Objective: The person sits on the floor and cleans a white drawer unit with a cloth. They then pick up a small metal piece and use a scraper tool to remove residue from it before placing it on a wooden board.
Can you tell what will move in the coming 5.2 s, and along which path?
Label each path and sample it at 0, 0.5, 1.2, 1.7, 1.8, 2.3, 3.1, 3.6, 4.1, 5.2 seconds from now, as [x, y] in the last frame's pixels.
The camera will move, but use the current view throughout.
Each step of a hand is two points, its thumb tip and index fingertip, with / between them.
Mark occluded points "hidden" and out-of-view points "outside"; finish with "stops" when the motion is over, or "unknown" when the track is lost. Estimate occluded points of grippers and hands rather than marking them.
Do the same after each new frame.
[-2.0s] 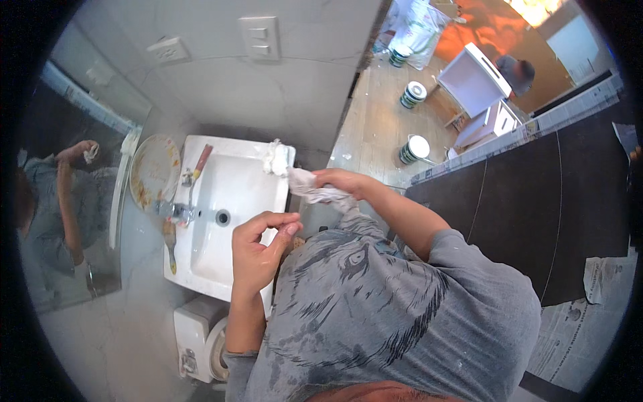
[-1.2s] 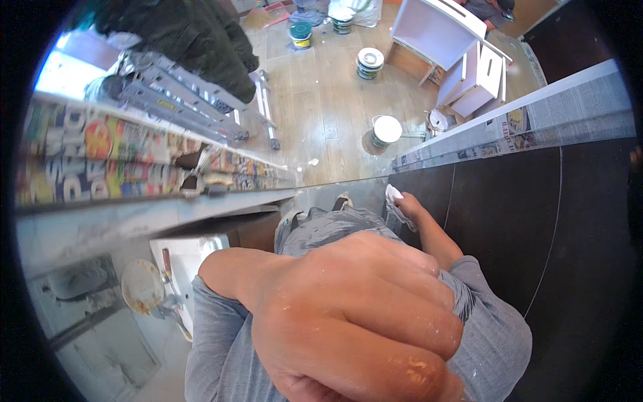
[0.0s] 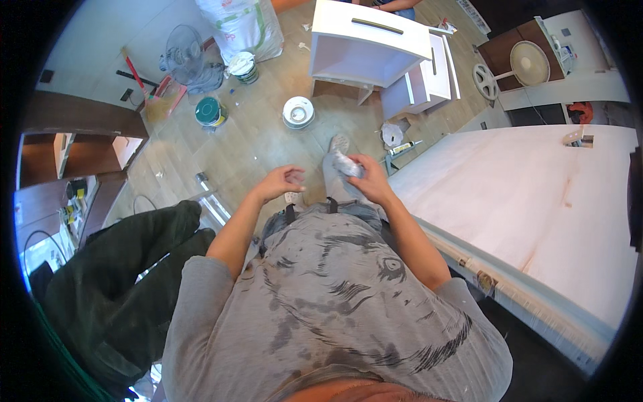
white cloth rag: [347, 166] [324, 135] [324, 136] [338, 129] [339, 127] [337, 125] [341, 135] [332, 134] [334, 135] [325, 130]
left hand: [303, 188]/[303, 173] [325, 132]/[324, 128] [323, 138]/[325, 136] [334, 131]/[341, 126] [334, 130]/[341, 124] [342, 124]/[342, 118] [339, 138]/[336, 134] [328, 137]/[324, 133] [330, 139]/[326, 135] [325, 135]/[320, 130]
right hand: [350, 180]/[349, 158] [385, 146]/[383, 142] [357, 195]/[356, 192] [362, 184]/[361, 181] [367, 178]/[366, 176] [363, 110]/[358, 105] [345, 73]/[340, 69] [341, 71]/[337, 68] [336, 70]/[330, 66] [373, 127]/[375, 132]

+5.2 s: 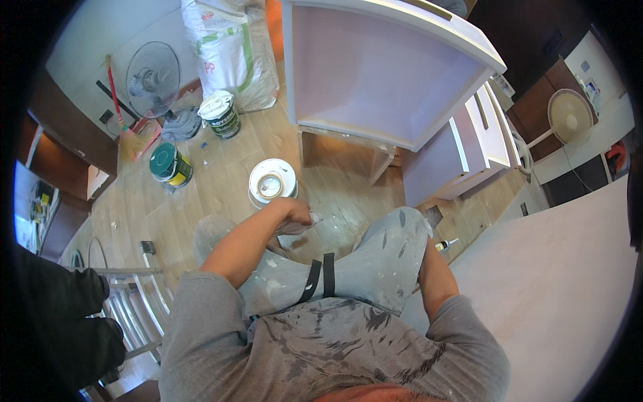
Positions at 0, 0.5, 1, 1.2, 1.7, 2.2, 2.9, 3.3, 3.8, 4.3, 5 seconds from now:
white cloth rag: [309, 218] [312, 205] [322, 154] [320, 144] [315, 138] [324, 160] [328, 138] [322, 144] [317, 139] [319, 134] [342, 161]
left hand: [308, 225]/[303, 217] [316, 201]/[315, 198] [311, 142]/[314, 143] [309, 134]/[314, 135] [292, 150]/[294, 128] [326, 170]/[322, 149] [318, 148]/[317, 140] [313, 154]/[308, 147] [305, 153]/[308, 133] [292, 134]/[297, 125] [294, 145]/[292, 142]
right hand: [390, 216]/[392, 225] [400, 196]/[402, 203] [323, 150]/[321, 141] [329, 142]/[330, 131] [336, 140]/[338, 126] [330, 145]/[334, 140] [333, 126]/[336, 113] [331, 128]/[333, 115] [324, 153]/[324, 118] [334, 144]/[325, 124] [333, 136]/[331, 140]

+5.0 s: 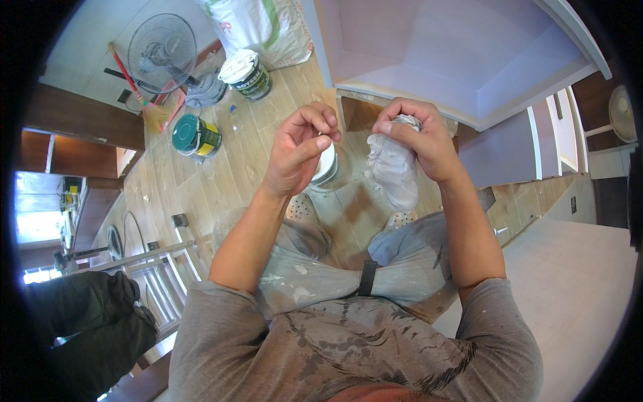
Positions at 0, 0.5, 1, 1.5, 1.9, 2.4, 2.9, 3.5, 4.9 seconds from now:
white cloth rag: [393, 163] [355, 155] [296, 190] [352, 156] [297, 188] [335, 171] [347, 146] [356, 171] [374, 157]
left hand: [325, 141]/[323, 134] [328, 120]/[335, 133] [345, 125]/[348, 139] [281, 99]/[286, 128] [277, 101]/[282, 137] [324, 129]/[352, 127] [305, 98]/[313, 159] [309, 103]/[318, 137] [331, 109]/[340, 98]
right hand: [382, 126]/[380, 129] [361, 161]/[350, 121] [299, 208]/[282, 195] [342, 126]/[353, 100] [311, 189]/[286, 170] [329, 136]/[322, 114] [336, 121]/[323, 101] [352, 134]/[342, 108] [359, 123]/[359, 106]

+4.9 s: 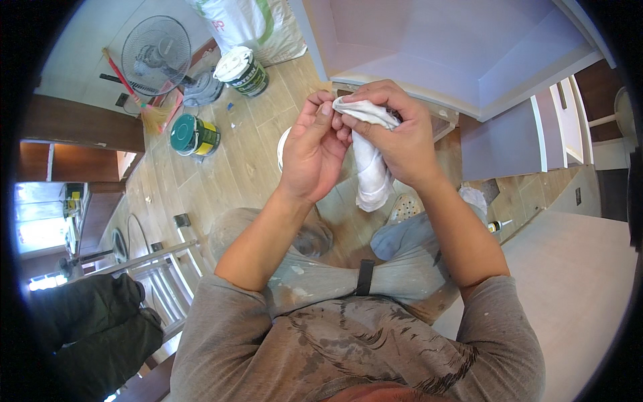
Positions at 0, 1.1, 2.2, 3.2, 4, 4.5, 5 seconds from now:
white cloth rag: [369, 153] [370, 151] [351, 174] [368, 154] [343, 132] [347, 155] [354, 157]
left hand: [322, 104]/[331, 92] [308, 135]/[308, 91] [263, 115]/[311, 61] [328, 112]/[339, 74] [360, 134]/[349, 102] [341, 117]/[345, 107] [359, 130]/[350, 101]
right hand: [352, 117]/[351, 99] [365, 112]/[361, 102] [333, 161]/[334, 146] [360, 109]/[361, 105] [357, 118]/[360, 108] [434, 94]/[424, 106] [425, 99]/[417, 117]

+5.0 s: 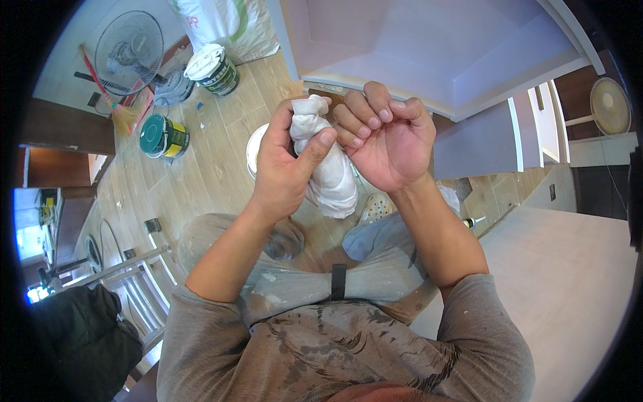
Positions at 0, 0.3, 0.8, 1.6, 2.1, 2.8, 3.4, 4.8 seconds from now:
white cloth rag: [325, 161] [323, 159] [304, 172] [300, 174] [306, 163] [295, 156] [319, 161] [316, 164]
left hand: [331, 132]/[322, 102] [332, 134]/[321, 105] [335, 148]/[330, 116] [322, 141]/[325, 125] [287, 108]/[306, 115] [262, 97]/[291, 101] [326, 132]/[318, 119] [333, 137]/[325, 120]
right hand: [402, 100]/[393, 119] [393, 98]/[382, 114] [346, 120]/[337, 143] [337, 119]/[328, 139] [310, 137]/[320, 148] [405, 100]/[392, 116] [332, 124]/[351, 115] [360, 110]/[385, 110]

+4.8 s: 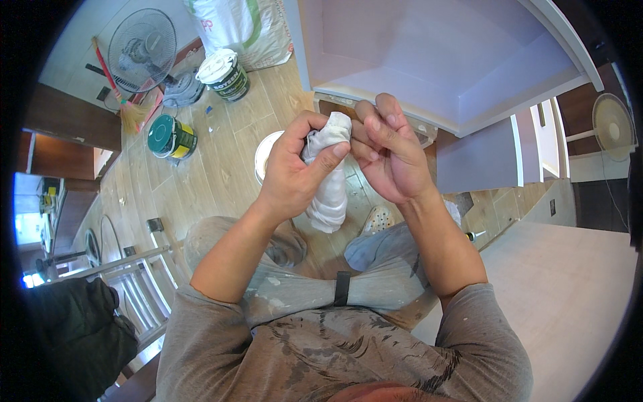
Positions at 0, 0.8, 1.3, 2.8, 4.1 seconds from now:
left hand: [345, 148]/[337, 132] [349, 152]/[340, 137] [339, 154]/[332, 143] [336, 159]/[327, 150] [355, 167]/[348, 154]
right hand: [372, 124]/[394, 124] [363, 156]/[385, 116] [357, 161]/[381, 121] [349, 166]/[373, 124] [362, 147]/[387, 114]

